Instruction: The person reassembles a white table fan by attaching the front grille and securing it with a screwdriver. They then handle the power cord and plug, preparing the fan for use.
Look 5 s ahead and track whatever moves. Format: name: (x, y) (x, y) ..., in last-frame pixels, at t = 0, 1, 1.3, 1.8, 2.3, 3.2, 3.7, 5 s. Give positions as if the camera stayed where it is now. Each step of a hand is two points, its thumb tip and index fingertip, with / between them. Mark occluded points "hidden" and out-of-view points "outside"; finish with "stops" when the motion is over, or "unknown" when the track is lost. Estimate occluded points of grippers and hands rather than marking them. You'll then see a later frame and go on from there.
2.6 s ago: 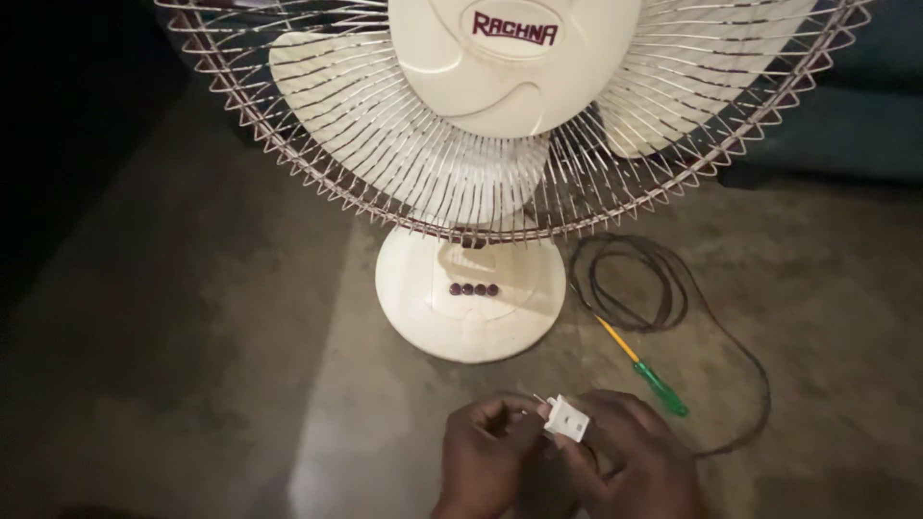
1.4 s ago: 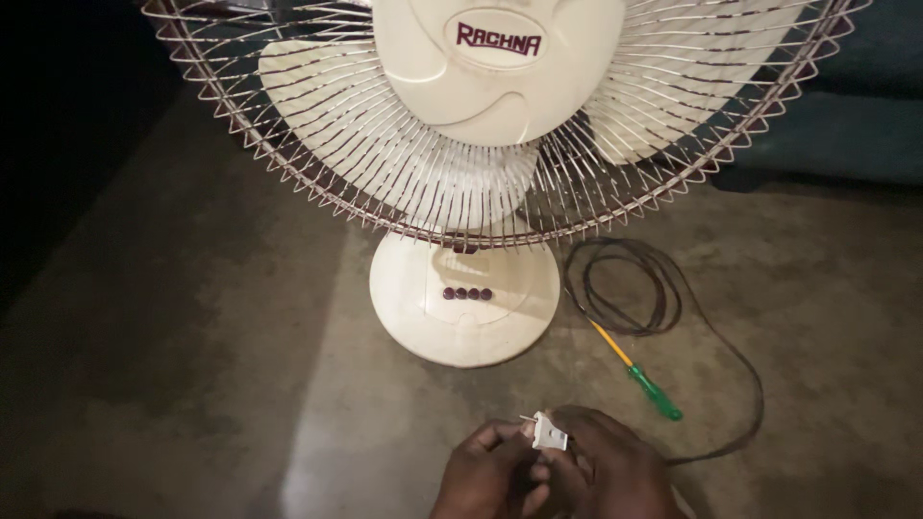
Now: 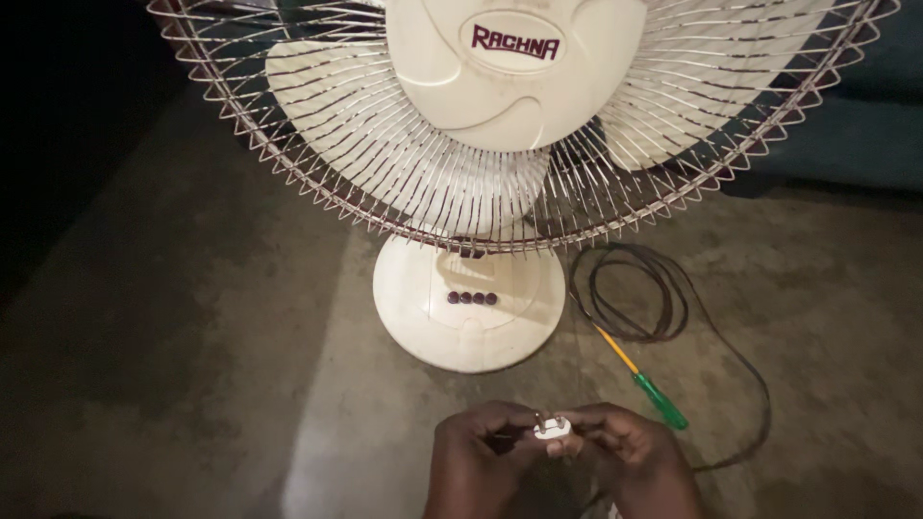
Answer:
white two-pin plug: (552, 428) (562, 425) (557, 422) (545, 423) (490, 406) (500, 425) (497, 424) (523, 434)
left hand: (553, 441)/(543, 426) (551, 439)/(550, 410) (550, 437)/(548, 428) (538, 429)/(541, 429) (485, 405)/(483, 419) (497, 425)/(488, 442) (494, 424)/(484, 441) (516, 433)/(514, 444)
right hand: (566, 442)/(561, 421) (572, 438)/(567, 417) (568, 438)/(565, 415) (563, 436)/(550, 417) (572, 456)/(567, 438) (556, 454)/(557, 437) (547, 452)/(543, 439) (534, 440)/(539, 433)

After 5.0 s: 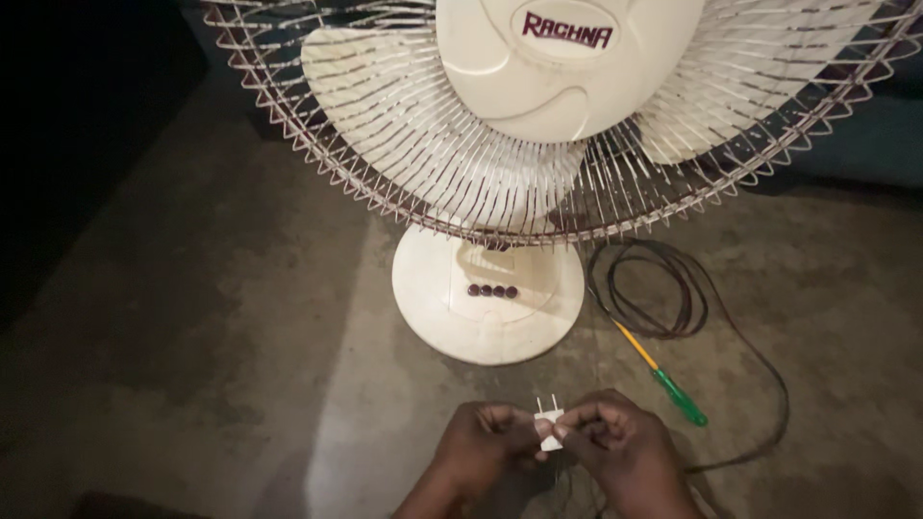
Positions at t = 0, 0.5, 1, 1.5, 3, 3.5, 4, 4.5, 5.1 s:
white two-pin plug: (549, 428) (555, 427) (550, 419) (555, 408) (547, 405) (551, 407) (556, 415) (550, 404) (541, 402)
left hand: (544, 427)/(541, 438) (545, 424)/(549, 433) (543, 418)/(534, 413) (556, 433)/(545, 401) (529, 409)/(545, 402) (539, 416)/(544, 405) (546, 420)/(551, 409) (535, 412)/(546, 402) (528, 409)/(540, 401)
right hand: (561, 434)/(566, 427) (581, 427)/(565, 417) (573, 430)/(556, 419) (587, 420)/(573, 416) (573, 421)/(573, 408) (563, 420)/(572, 408) (570, 423)/(574, 418) (573, 419)/(573, 401) (570, 429)/(567, 406)

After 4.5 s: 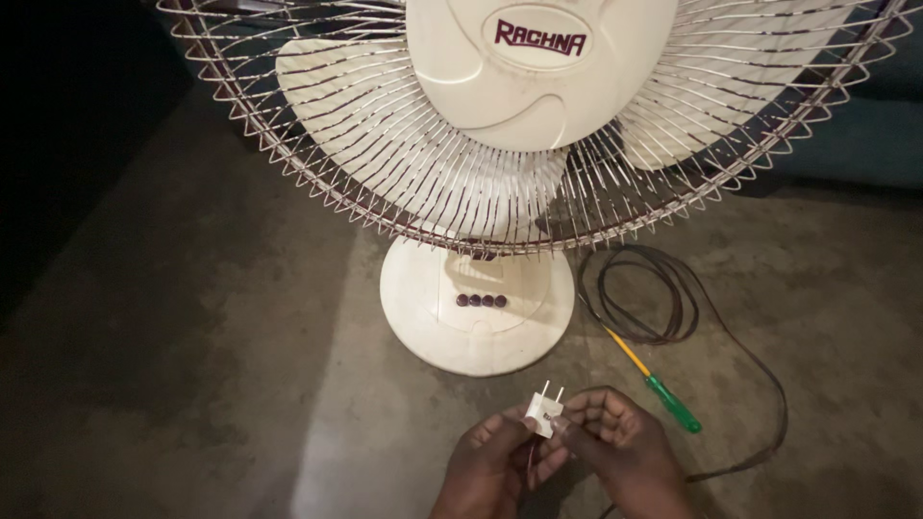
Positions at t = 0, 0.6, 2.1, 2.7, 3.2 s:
white two-pin plug: (544, 414) (534, 412) (506, 391) stops
green and yellow screwdriver: (650, 378) (650, 378) (648, 381) (627, 412) (628, 414)
left hand: (529, 422)/(539, 412) (521, 419)/(533, 410) (495, 403)/(504, 395) (491, 400)/(504, 384) (491, 396)/(507, 380)
right hand: (567, 428)/(567, 409) (563, 439)/(560, 416) (626, 396)/(649, 371) (632, 447)/(628, 447) (623, 411)/(609, 422)

